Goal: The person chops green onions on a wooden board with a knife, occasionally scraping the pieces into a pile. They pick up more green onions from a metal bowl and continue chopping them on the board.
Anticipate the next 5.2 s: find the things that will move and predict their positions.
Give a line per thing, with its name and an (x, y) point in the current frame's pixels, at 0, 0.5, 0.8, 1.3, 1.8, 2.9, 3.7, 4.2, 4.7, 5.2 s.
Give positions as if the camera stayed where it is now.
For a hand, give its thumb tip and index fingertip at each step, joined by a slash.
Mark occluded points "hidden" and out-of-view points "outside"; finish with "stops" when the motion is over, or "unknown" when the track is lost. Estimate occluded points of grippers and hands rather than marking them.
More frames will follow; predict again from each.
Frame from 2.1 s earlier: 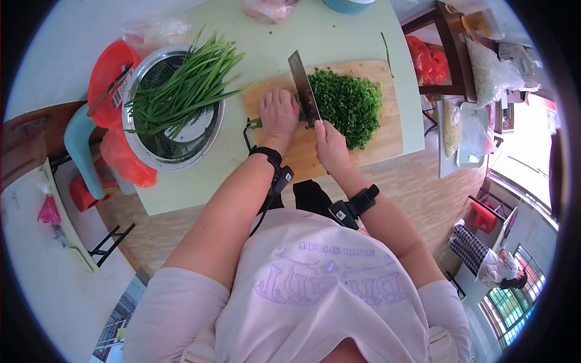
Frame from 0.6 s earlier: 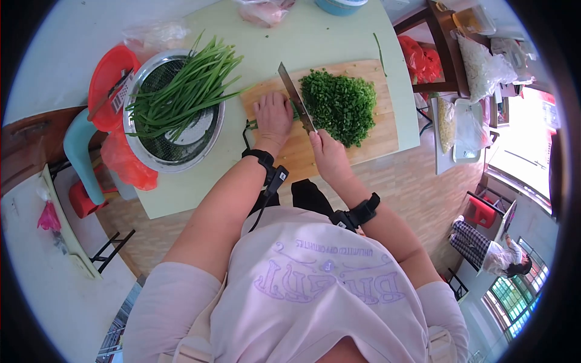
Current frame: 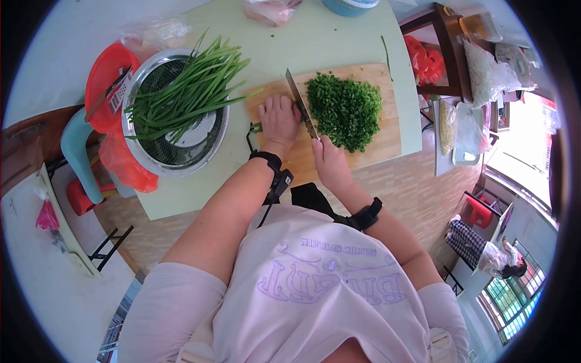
kitchen knife: (302, 107) (297, 95) (296, 88) (313, 104) (293, 83) (299, 107) (294, 89) (314, 110) (299, 114) (295, 111)
small bunch of green onions: (276, 123) (276, 122) (275, 122) (277, 122) (275, 122) (275, 122) (275, 122) (276, 124) (288, 117) (288, 116)
right hand: (313, 141)/(317, 144) (307, 127)/(311, 133) (308, 120)/(310, 128) (324, 136)/(324, 138) (307, 115)/(308, 121) (312, 140)/(316, 145) (306, 117)/(308, 124) (325, 141)/(325, 148) (314, 147)/(316, 151) (312, 145)/(314, 147)

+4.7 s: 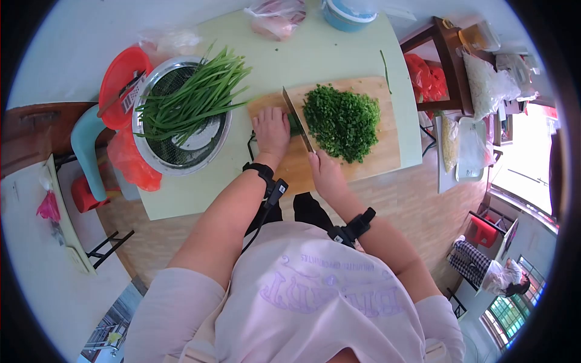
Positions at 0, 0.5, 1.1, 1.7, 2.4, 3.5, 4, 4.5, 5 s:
kitchen knife: (299, 123) (294, 119) (291, 124) (293, 121) (283, 95) (291, 115) (287, 116) stops
right hand: (311, 154)/(315, 160) (309, 151)/(312, 154) (307, 157)/(310, 156) (306, 152)/(311, 156) (294, 123)/(297, 129) (305, 145)/(308, 149) (301, 147)/(305, 151) stops

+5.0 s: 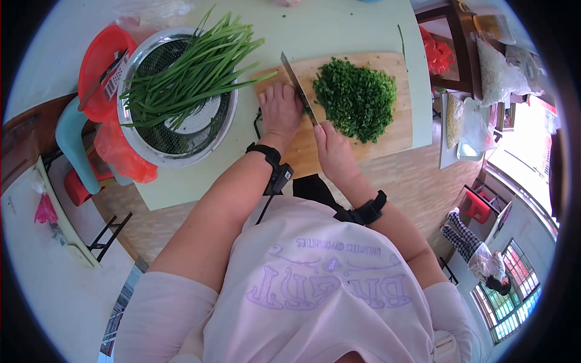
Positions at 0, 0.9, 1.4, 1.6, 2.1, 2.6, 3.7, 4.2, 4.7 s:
kitchen knife: (300, 92) (300, 96) (299, 77) (309, 93) (330, 98) (329, 99) (319, 94) (314, 97) (321, 90)
small bunch of green onions: (297, 103) (298, 104) (300, 105) (299, 104) (296, 103) (304, 100) (310, 96) stops
left hand: (294, 96)/(291, 94) (295, 98)/(291, 95) (295, 96)/(291, 95) (294, 95)/(291, 93) (301, 104)/(294, 94) (303, 108)/(305, 92) (309, 104)/(308, 101) stops
right hand: (316, 128)/(318, 131) (317, 133)/(319, 134) (315, 108)/(316, 117) (327, 124)/(327, 133) (344, 132)/(338, 140) (342, 132)/(337, 139) (335, 132)/(335, 134) (332, 133)/(335, 134) (338, 127)/(337, 133)

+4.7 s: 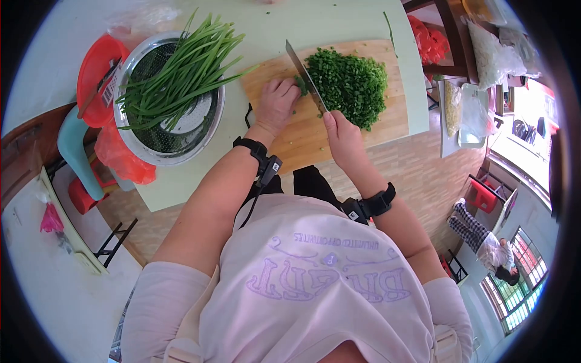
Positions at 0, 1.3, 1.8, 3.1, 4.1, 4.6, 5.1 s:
kitchen knife: (307, 80) (298, 85) (297, 72) (298, 79) (287, 61) (297, 72) (291, 65)
right hand: (326, 115)/(327, 122) (318, 119)/(324, 122) (316, 103)/(318, 109) (318, 114)/(320, 118) (307, 92)/(310, 98) (315, 101)/(317, 109) (311, 94)/(313, 103)

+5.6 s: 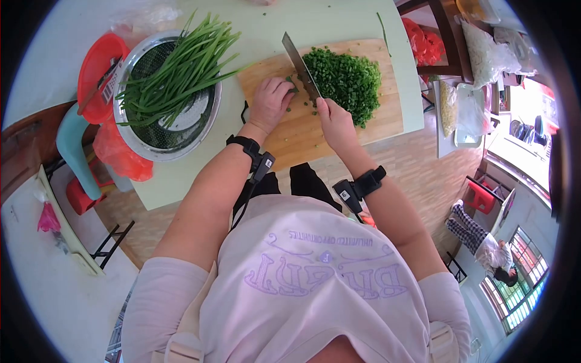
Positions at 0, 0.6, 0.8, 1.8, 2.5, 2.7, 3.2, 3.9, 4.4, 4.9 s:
kitchen knife: (303, 71) (290, 80) (287, 85) (285, 70) (297, 72) (289, 77) (286, 78) (283, 71) (284, 67) (295, 72)
right hand: (318, 100)/(320, 109) (311, 113)/(314, 116) (306, 117)/(315, 120) (303, 100)/(309, 106) (316, 101)/(317, 108) (311, 107)/(314, 112) (307, 110)/(312, 114) (302, 101)/(306, 108) (304, 95)/(308, 104) (315, 104)/(317, 111)

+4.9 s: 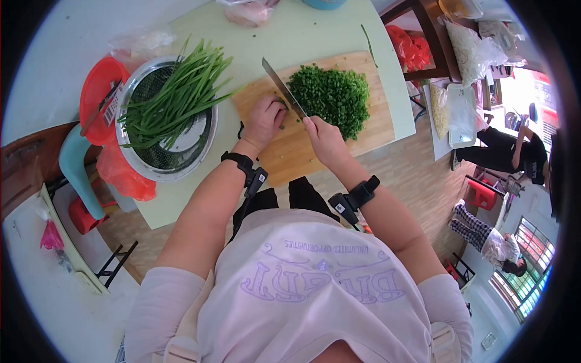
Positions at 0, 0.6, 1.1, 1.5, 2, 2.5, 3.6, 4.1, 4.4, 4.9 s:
kitchen knife: (285, 91) (280, 106) (276, 103) (277, 100) (279, 102) (276, 96) (293, 90) (285, 98) (285, 100) (285, 92)
right hand: (306, 120)/(309, 127) (298, 129)/(305, 134) (294, 132)/(306, 135) (294, 129)/(304, 134) (296, 130)/(305, 134) (293, 122)/(300, 127) (310, 119)/(312, 128) (303, 128)/(312, 134) (301, 130)/(310, 135) (301, 120)/(308, 128)

